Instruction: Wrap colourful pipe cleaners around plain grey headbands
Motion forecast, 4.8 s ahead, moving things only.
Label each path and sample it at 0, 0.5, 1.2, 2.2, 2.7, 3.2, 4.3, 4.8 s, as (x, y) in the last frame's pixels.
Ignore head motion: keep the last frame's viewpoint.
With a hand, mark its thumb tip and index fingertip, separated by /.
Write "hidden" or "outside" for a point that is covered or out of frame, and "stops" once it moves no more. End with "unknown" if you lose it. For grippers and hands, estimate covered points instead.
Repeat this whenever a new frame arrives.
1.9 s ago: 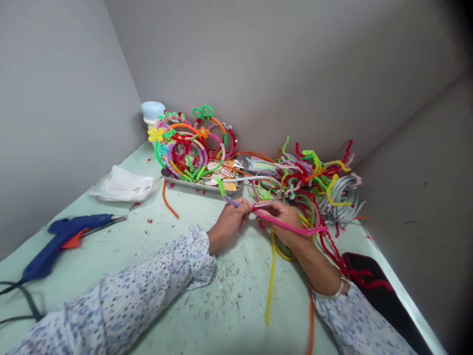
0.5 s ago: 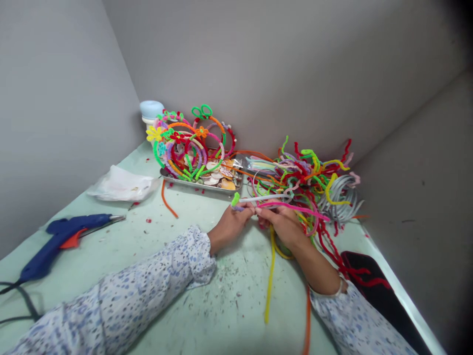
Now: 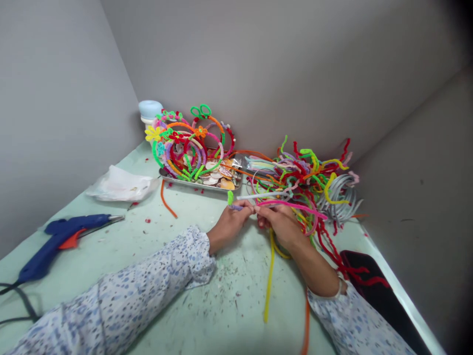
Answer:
pink pipe cleaner: (290, 205) (288, 206) (287, 203) (287, 202) (276, 184) (275, 187) (270, 202) (267, 202)
right hand: (257, 206)/(258, 217) (260, 207)/(261, 222) (260, 205)/(260, 219) (261, 207)/(267, 221) (258, 205)/(257, 202) (255, 205)/(251, 202) (257, 205)/(254, 212) (259, 205)/(257, 216)

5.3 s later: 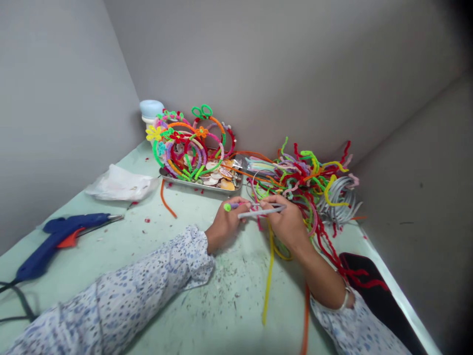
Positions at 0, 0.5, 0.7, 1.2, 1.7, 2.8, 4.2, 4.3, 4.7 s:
grey headband partly wrapped in green and purple: (253, 210) (250, 201) stops
pink pipe cleaner: (258, 216) (259, 219) (261, 221) (265, 230) (269, 236) (271, 234) (281, 233) (282, 229) (274, 211)
right hand: (262, 203)/(260, 204) (263, 201)/(259, 200) (263, 200)/(259, 200) (262, 202)/(258, 201) (262, 203)/(258, 202) (262, 205)/(258, 203) (254, 210)/(254, 211) stops

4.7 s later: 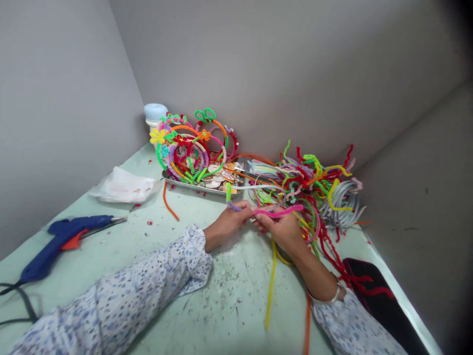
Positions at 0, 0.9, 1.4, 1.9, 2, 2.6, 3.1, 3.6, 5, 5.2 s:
grey headband partly wrapped in green and purple: (251, 204) (252, 203) (253, 206) (257, 209) (257, 211) (254, 207) (257, 210) stops
pink pipe cleaner: (277, 215) (283, 198) (285, 201) (288, 205) (287, 206) (286, 201) (286, 206) (277, 205) (278, 205) (283, 208)
right hand: (256, 213)/(256, 215) (255, 211)/(257, 215) (257, 212)/(259, 213) (259, 212)/(260, 218) (260, 212)/(261, 220) (260, 210)/(261, 214) (259, 210)/(261, 222) stops

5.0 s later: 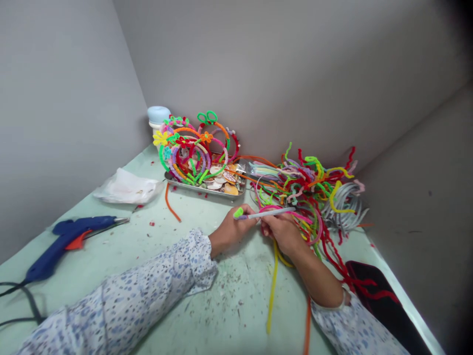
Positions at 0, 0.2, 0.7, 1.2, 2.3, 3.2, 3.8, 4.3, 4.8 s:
grey headband partly wrapped in green and purple: (260, 215) (260, 212) (259, 209) (260, 210) (253, 205) (254, 203) (256, 204) (260, 206) (262, 205)
pink pipe cleaner: (279, 207) (285, 210) (287, 210) (287, 210) (282, 201) (276, 201) (262, 208) (258, 207) (261, 218)
left hand: (262, 218)/(255, 222) (262, 218)/(256, 222) (262, 215)/(255, 223) (262, 215)/(255, 223) (258, 214)/(252, 219) stops
right hand: (264, 216)/(264, 230) (262, 213)/(263, 227) (262, 212)/(265, 229) (262, 210)/(263, 224) (261, 214)/(257, 210) (262, 211)/(257, 209) (261, 209)/(257, 214) (262, 208)/(262, 225) (262, 208)/(265, 229)

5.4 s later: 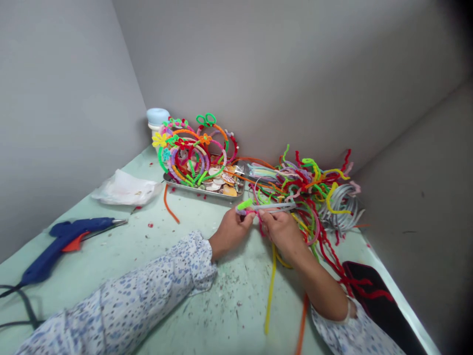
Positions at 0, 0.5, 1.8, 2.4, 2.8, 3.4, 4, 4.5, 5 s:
grey headband partly wrapped in green and purple: (262, 208) (258, 210) (256, 207) (254, 208) (249, 206) (249, 206) (252, 208) (257, 218) (254, 210)
pink pipe cleaner: (260, 221) (260, 223) (263, 228) (275, 235) (280, 231) (283, 227) (280, 212) (282, 210) (281, 204)
left hand: (256, 213)/(255, 216) (257, 213)/(251, 222) (254, 215)/(251, 222) (257, 215)/(251, 223) (255, 212)/(249, 219) (257, 213)/(249, 221) (261, 217)/(254, 224) (263, 218)/(258, 225) (256, 214)/(253, 222)
right hand: (261, 209)/(267, 230) (261, 211)/(262, 227) (266, 211)/(264, 216) (270, 219)/(265, 217) (259, 218)/(256, 216) (258, 218)/(258, 217) (259, 221)/(259, 221) (261, 218)/(260, 221) (258, 214)/(259, 217)

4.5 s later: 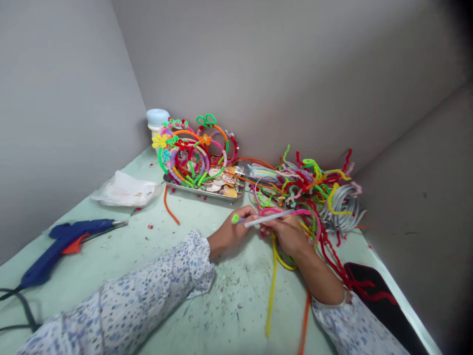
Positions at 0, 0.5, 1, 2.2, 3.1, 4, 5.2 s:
grey headband partly wrapped in green and purple: (257, 219) (254, 210) (260, 215) (255, 209) (252, 208) (252, 209) (260, 219)
pink pipe cleaner: (283, 211) (281, 205) (282, 208) (279, 204) (279, 205) (276, 206) (260, 213)
right hand: (261, 219)/(261, 222) (259, 215)/(259, 218) (261, 216)/(260, 222) (259, 214)/(263, 217) (262, 214)/(258, 213) (262, 212)/(258, 215) (264, 215)/(262, 225)

